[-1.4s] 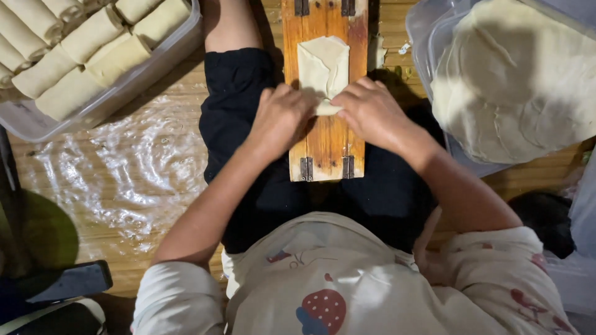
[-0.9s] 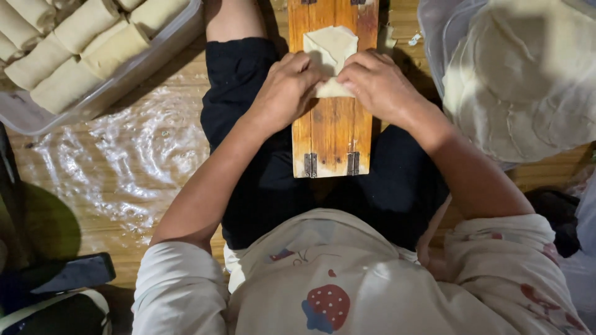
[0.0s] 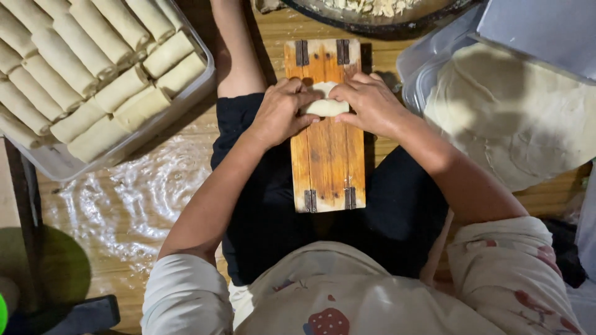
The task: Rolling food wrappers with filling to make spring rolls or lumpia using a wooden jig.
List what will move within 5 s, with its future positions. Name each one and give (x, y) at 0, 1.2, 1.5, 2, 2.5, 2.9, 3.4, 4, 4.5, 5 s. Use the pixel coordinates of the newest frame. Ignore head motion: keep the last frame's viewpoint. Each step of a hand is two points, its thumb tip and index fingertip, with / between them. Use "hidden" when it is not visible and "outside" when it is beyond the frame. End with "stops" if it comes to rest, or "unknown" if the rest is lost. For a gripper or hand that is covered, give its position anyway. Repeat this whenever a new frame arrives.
spring roll: (325, 104) (316, 117) (313, 115) (304, 106) (268, 154) (49, 97) (54, 44) hidden hidden hidden
square metal tray: (545, 33) (545, 33) (545, 33) (545, 33) (545, 33) (545, 33) (545, 33) (545, 33) outside (349, 82)
left hand: (319, 119)/(320, 99) (313, 121)/(296, 79) (306, 129)/(306, 93) (287, 81)/(273, 57) (270, 158)/(262, 145) (34, 88)/(20, 87) (50, 36)/(50, 51) (127, 83)/(77, 51) (293, 156)/(285, 130) (268, 267)/(264, 261)
right hand: (338, 121)/(339, 98) (318, 131)/(330, 91) (309, 136)/(317, 97) (311, 114)/(308, 97) (276, 159)/(276, 147) (271, 173)/(266, 164) (289, 164)/(284, 158) (465, 151)/(464, 151) outside/(467, 12) (395, 92)/(380, 100)

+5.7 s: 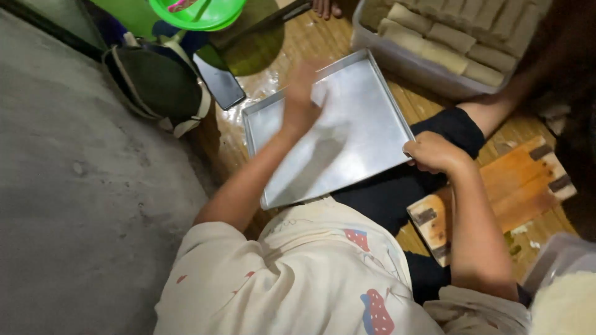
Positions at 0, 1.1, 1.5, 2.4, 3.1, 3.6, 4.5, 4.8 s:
square metal tray: (328, 128) (316, 134) (351, 134) (380, 147) stops
left hand: (333, 80)/(325, 62) (231, 89)/(194, 65) (347, 101)/(342, 69) (475, 240)/(514, 235) (481, 237)/(514, 231) (476, 238)/(508, 227) stops
right hand: (407, 149)/(414, 165) (397, 141)/(399, 145) (427, 148)/(426, 149) outside outside outside outside outside

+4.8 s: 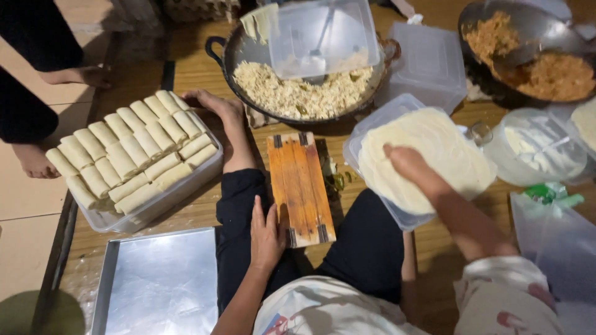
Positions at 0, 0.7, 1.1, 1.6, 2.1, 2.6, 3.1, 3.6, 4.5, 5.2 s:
thin round spring roll wrapper: hidden (395, 161) (409, 147) (439, 142) (499, 122) (343, 157) (316, 212) (321, 226) (309, 199) (307, 191)
left hand: (282, 223)/(276, 204) (283, 225)/(278, 208) (283, 224)/(278, 208) (280, 222)/(276, 206) (300, 211)/(299, 193) (376, 188)/(357, 153) (308, 193)/(314, 203) (316, 200)/(324, 211) (295, 205)/(292, 191) (285, 182)/(289, 179)
right hand: (387, 146)/(390, 162) (390, 147)/(398, 144) (417, 132)/(429, 132) (470, 119)/(476, 123) (517, 90)/(522, 93) (372, 148)/(369, 140) (333, 182)/(326, 182) (347, 206)/(343, 205) (326, 201)/(331, 195) (328, 177)/(323, 170)

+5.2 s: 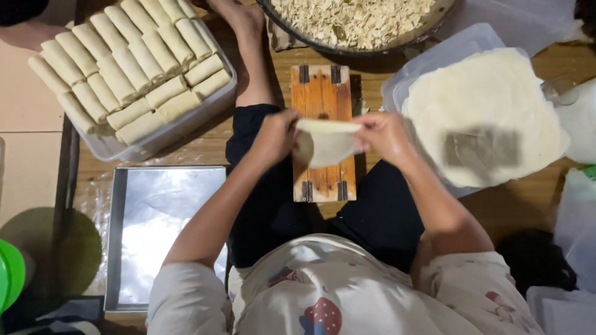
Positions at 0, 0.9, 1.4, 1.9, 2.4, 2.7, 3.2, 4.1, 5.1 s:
thin round spring roll wrapper: (326, 141) (317, 119) (316, 118) (309, 114) stops
pinch of shredded filling: hidden hidden hidden hidden hidden (341, 19) outside (308, 134) (310, 132)
left hand: (300, 130)/(306, 128) (302, 149)/(306, 132) (304, 164)/(300, 128) (284, 136)/(274, 111) (284, 134)/(276, 115) (284, 134)/(277, 116) (285, 135)/(277, 118) (304, 137)/(301, 133) (310, 139)/(308, 135)
right hand: (358, 132)/(352, 121) (339, 150)/(334, 138) (341, 151)/(336, 127) (346, 20)/(341, 8) (349, 9)/outside (344, 21)/(341, 20) outside (317, 132)/(309, 128) (324, 128)/(313, 111)

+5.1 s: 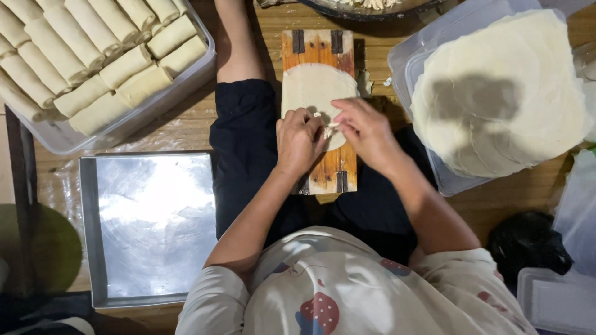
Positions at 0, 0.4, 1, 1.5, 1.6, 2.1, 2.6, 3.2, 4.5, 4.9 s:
left hand: (323, 133)/(322, 129) (310, 131)/(312, 125) (321, 133)/(319, 124) (309, 133)/(313, 127) (312, 135)/(312, 118) (314, 142)/(314, 117) (310, 140)/(312, 121) (320, 151)/(321, 155) (311, 119)/(309, 116) (334, 142)/(336, 116)
right hand: (342, 123)/(330, 104) (340, 112)/(332, 94) (329, 133)/(329, 123) (346, 126)/(336, 122) (339, 129)/(330, 110) (334, 144)/(331, 113) (334, 140)/(331, 121) (338, 143)/(339, 126) (336, 121)/(338, 105) (338, 121)/(340, 102)

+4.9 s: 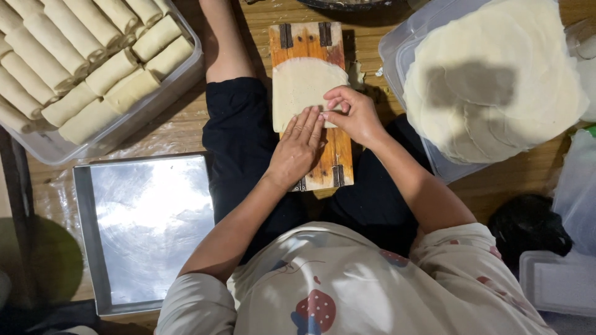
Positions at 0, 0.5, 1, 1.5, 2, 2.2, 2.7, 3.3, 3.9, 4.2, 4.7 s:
thin round spring roll wrapper: (309, 93) (311, 93) (298, 93) (298, 96) (293, 95) (290, 94) (286, 89) (290, 92) (292, 90) (300, 92) (303, 91)
left hand: (321, 141)/(321, 114) (323, 134)/(331, 117) (320, 151)/(318, 107) (318, 138)/(315, 111) (287, 130)/(255, 118) (273, 127)/(269, 126) (280, 121)/(280, 120) (292, 121)/(292, 115) (307, 126)/(296, 112) (308, 126)/(303, 118) (307, 128)/(304, 110)
right hand: (325, 120)/(325, 100) (339, 139)/(354, 123) (325, 166)/(339, 145) (333, 168)/(345, 144) (311, 133)/(309, 125) (282, 128)/(283, 125) (276, 96)/(279, 86) (287, 90)/(288, 71) (301, 92)/(305, 78) (319, 132)/(320, 118) (315, 131)/(315, 116)

